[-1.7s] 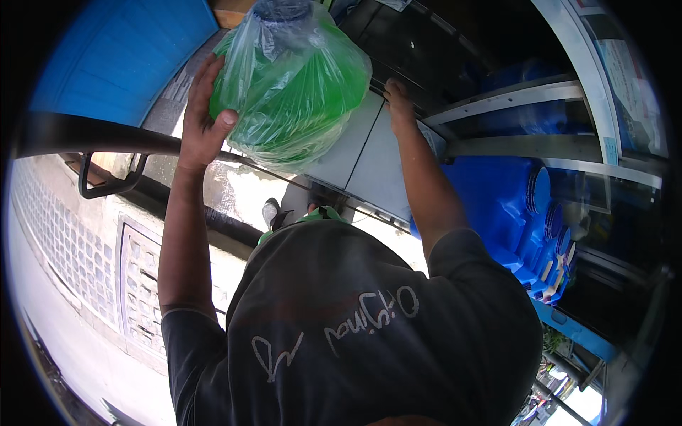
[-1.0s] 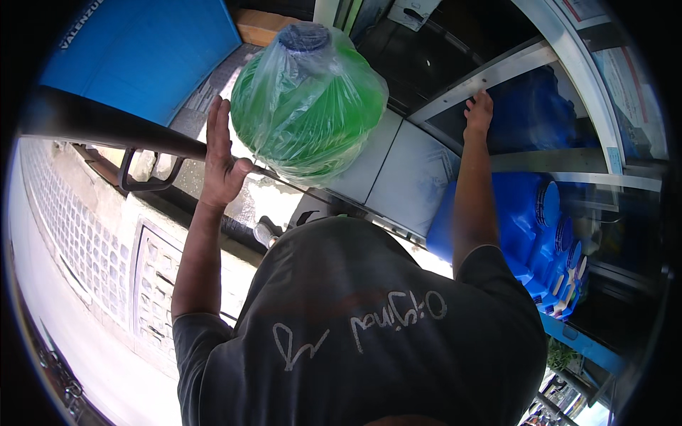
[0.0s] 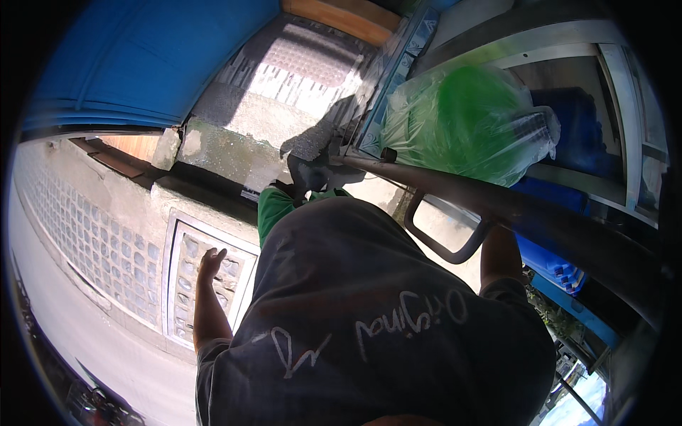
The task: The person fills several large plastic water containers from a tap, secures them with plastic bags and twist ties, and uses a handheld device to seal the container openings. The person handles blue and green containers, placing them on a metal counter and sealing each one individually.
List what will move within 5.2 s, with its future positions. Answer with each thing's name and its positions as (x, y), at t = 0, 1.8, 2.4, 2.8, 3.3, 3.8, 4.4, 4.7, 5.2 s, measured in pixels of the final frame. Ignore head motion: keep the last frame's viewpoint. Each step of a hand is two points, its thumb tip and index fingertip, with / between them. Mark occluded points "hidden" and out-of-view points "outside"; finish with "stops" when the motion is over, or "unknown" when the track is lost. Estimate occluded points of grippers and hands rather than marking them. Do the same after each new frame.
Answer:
blue metal door: (133, 64) (133, 64) (112, 10) outside outside outside (234, 17) (213, 72) (193, 104)
left hand: (227, 251)/(216, 248) outside outside outside outside outside (320, 8)/(321, 27) (318, 69)/(339, 82) (304, 127)/(329, 145)
right hand: (482, 177)/(483, 182) outside outside outside outside outside outside outside outside

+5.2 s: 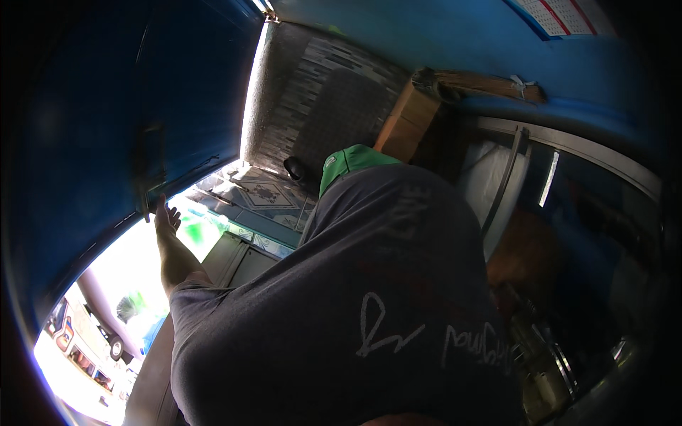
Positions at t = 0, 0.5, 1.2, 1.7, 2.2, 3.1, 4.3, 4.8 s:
blue metal door: (144, 112) (143, 100) (180, 80) (388, 113) (388, 113) hidden hidden hidden
aluminum-framed glass door with bar handle: (543, 218) (532, 232) (506, 234) (513, 226) (527, 215) (580, 273) (476, 216) (476, 216)
left hand: (161, 193)/(170, 204) (136, 196)/(143, 198) (117, 177)/(129, 179) (258, 93)/(248, 84) (412, 106)/(406, 82) (515, 298)/(517, 302) (467, 348)/(468, 346) (454, 347)/(455, 345)
right hand: (518, 282)/(522, 280) (507, 284)/(512, 281) (504, 309)/(502, 312) (512, 305)/(511, 307) (538, 293)/(536, 290) (547, 299)/(548, 295) (442, 334)/(435, 328) (471, 315)/(470, 307)

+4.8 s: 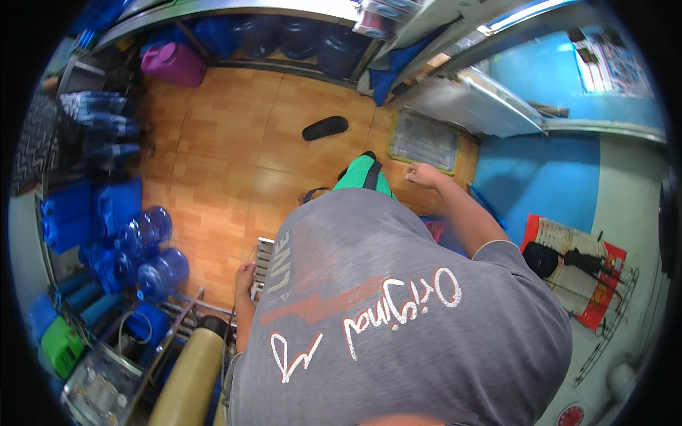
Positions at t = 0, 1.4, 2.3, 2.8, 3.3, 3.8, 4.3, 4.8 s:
left hand: (253, 262)/(254, 264) (284, 137)/(269, 141) (245, 164)/(235, 169) (76, 65)/(75, 61) outside outside unknown
right hand: (406, 178)/(409, 172) (472, 142)/(473, 140) (401, 85)/(398, 83) unknown

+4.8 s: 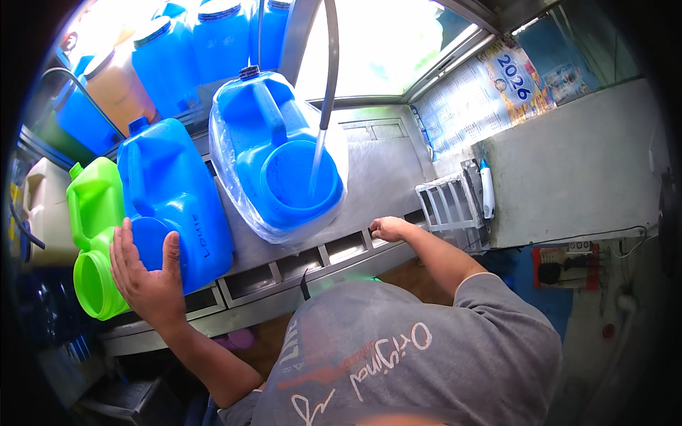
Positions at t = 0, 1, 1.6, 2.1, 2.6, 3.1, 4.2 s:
aluminum-framed sliding window pane: (378, 51) (378, 51) (375, 48) (377, 50) (368, 40) (361, 49) (361, 49)
round green water jug in a clear plastic bag: (410, 48) (410, 48) (410, 48) (410, 48) (410, 48) (408, 60) (403, 62)
left hand: (172, 234)/(127, 220) (198, 320)/(182, 318) (355, 207)/(345, 200) (312, 114)/(285, 108) (296, 130)/(271, 120) (298, 133)/(280, 120) (299, 135)/(282, 121)
right hand: (374, 236)/(373, 228) (449, 86)/(452, 82) (441, 60)/(455, 55) (448, 55)/(452, 53) (435, 49)/(432, 46) (434, 25)/(436, 22) (438, 29)/(444, 24)

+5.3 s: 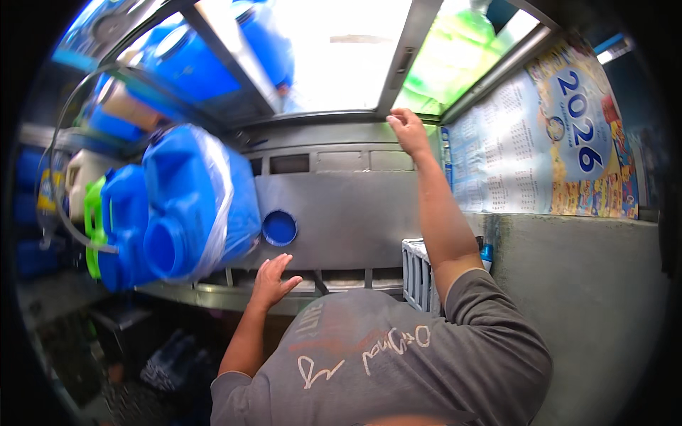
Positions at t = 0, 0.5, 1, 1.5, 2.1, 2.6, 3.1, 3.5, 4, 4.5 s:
left hand: (299, 280)/(288, 255) (208, 305)/(177, 289) (192, 266)/(139, 229) (193, 276)/(145, 234) (194, 275)/(149, 232) stops
right hand: (388, 119)/(391, 112) (335, 191)/(336, 179) (264, 178)/(271, 170) (269, 132)/(285, 129) (255, 129)/(268, 118) (246, 139)/(251, 122) (268, 137)/(266, 122) (267, 142)/(268, 121) (256, 140)/(261, 119) (269, 140)/(275, 121)

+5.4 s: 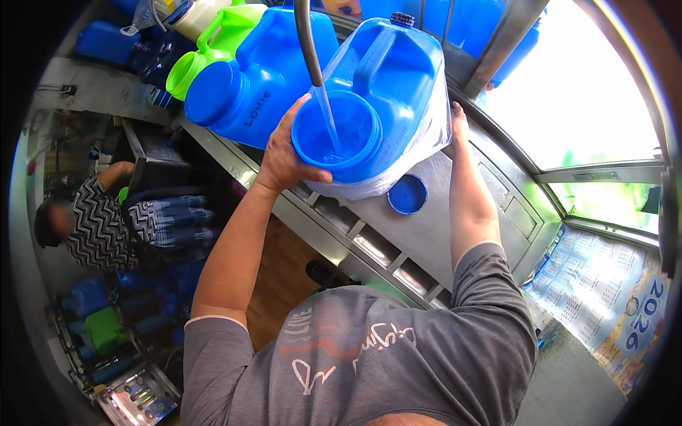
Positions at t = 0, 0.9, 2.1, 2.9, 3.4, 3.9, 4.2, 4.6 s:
blue water container in a clear plastic bag: (375, 109) (375, 107) hidden (376, 104) (376, 105) (373, 108) (361, 116) (345, 113)
round blue screw cap: (407, 194) (407, 194) (407, 194) (407, 194) (407, 194) (455, 172) (352, 114) (314, 129)
right hand: (442, 113)/(454, 103) (440, 114)/(455, 102) (439, 116)/(455, 104) (440, 124)/(455, 105) (433, 138)/(449, 127) (472, 179)/(476, 173) (401, 139)/(398, 113) (321, 113)/(355, 78)

